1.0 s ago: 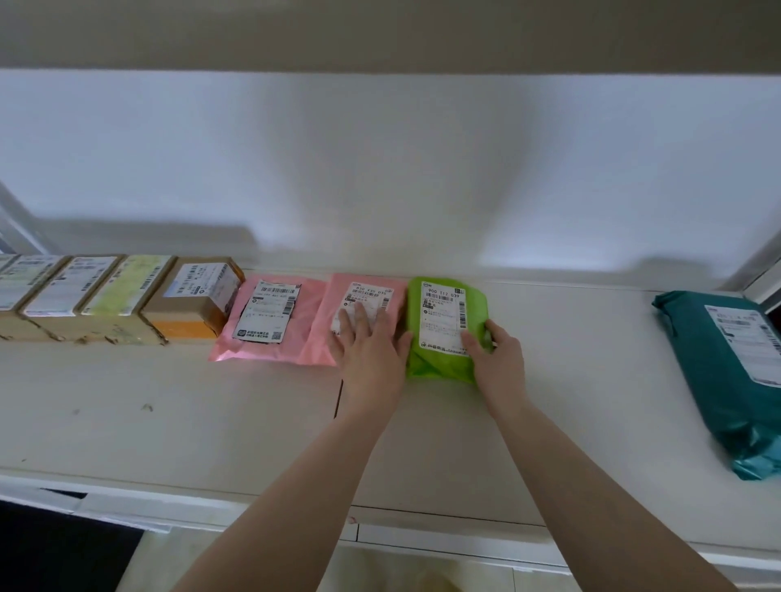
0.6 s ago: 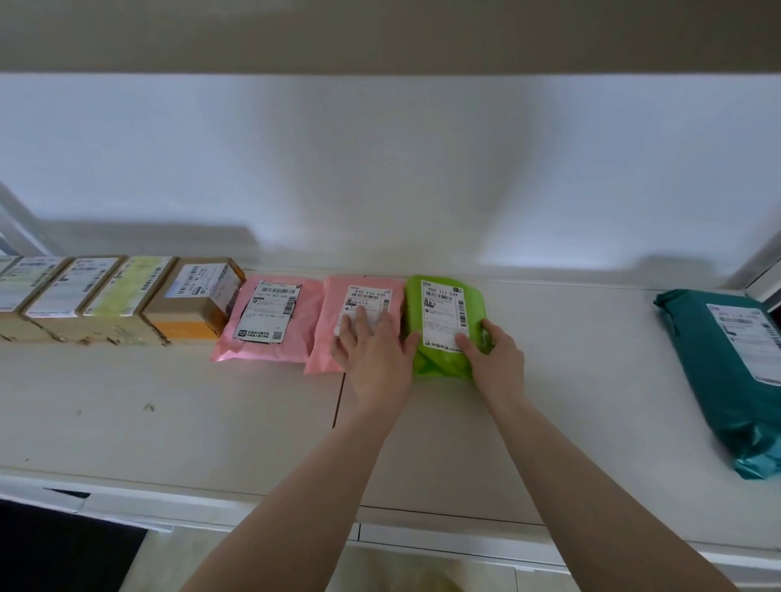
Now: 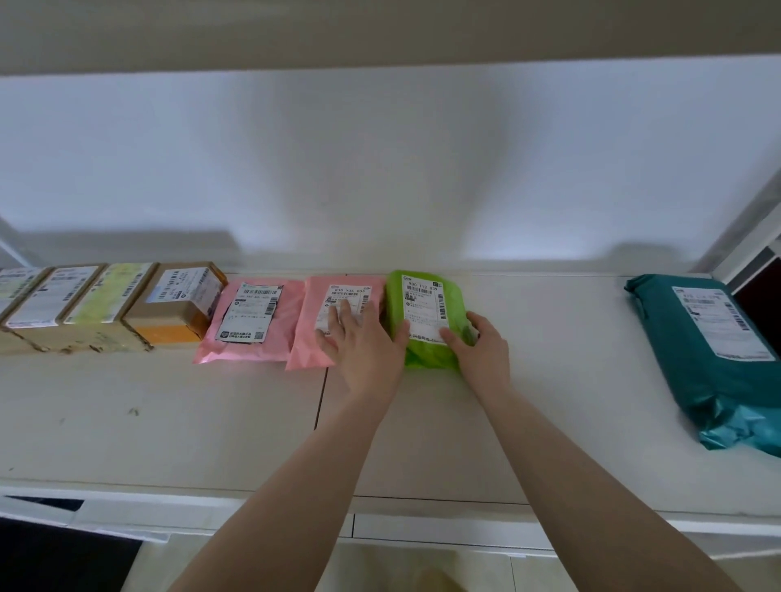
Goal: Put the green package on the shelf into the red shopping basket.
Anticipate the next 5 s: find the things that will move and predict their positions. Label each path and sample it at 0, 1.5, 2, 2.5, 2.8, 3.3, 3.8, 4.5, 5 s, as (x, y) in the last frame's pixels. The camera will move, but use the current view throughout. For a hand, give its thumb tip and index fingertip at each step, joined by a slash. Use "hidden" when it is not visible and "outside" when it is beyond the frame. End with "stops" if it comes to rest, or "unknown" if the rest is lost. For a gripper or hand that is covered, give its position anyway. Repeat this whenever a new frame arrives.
teal mailer package: (713, 354) (718, 362) (587, 334) (476, 367) (450, 383) (428, 372) (390, 313) outside hidden
left hand: (402, 321)/(367, 300) (714, 341)/(679, 358) (577, 335)/(536, 323) (448, 378)/(419, 341) (417, 399)/(394, 351) (398, 382)/(380, 341) (395, 354)/(365, 333) outside/(593, 479) unknown
right hand: (439, 328)/(466, 314) (761, 360)/(763, 358) (624, 336)/(638, 328) (513, 376)/(529, 338) (491, 412)/(509, 353) (469, 390)/(495, 340) (445, 368)/(460, 345) outside unknown

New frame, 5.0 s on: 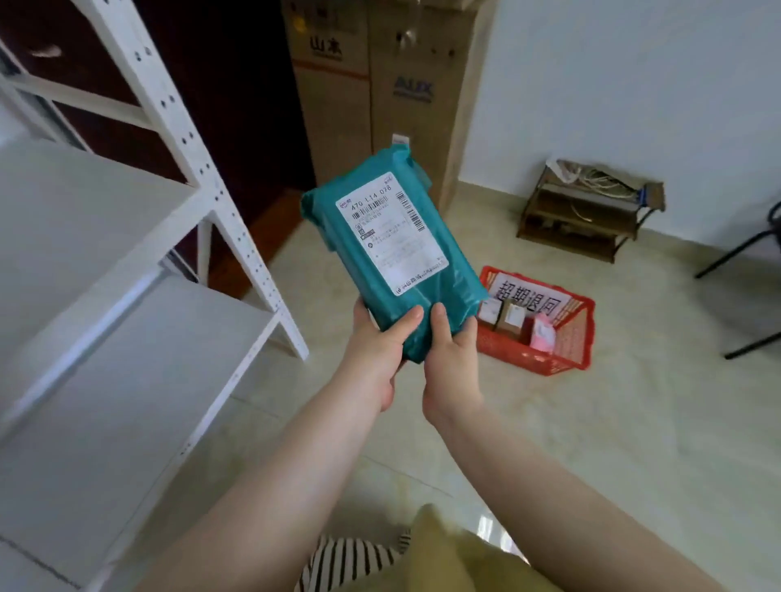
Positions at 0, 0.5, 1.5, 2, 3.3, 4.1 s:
teal mailer package: (393, 249) (592, 250) (689, 180) (605, 281) (553, 341) (552, 342)
left hand: (425, 312)/(390, 285) (581, 301)/(561, 272) (675, 209)/(649, 206) (599, 290)/(582, 285) (549, 338)/(535, 342) (550, 340)/(533, 341)
right hand: (432, 307)/(437, 295) (618, 313)/(601, 310) (707, 211)/(697, 217) (614, 303)/(614, 307) (561, 350)/(555, 370) (559, 347)/(555, 370)

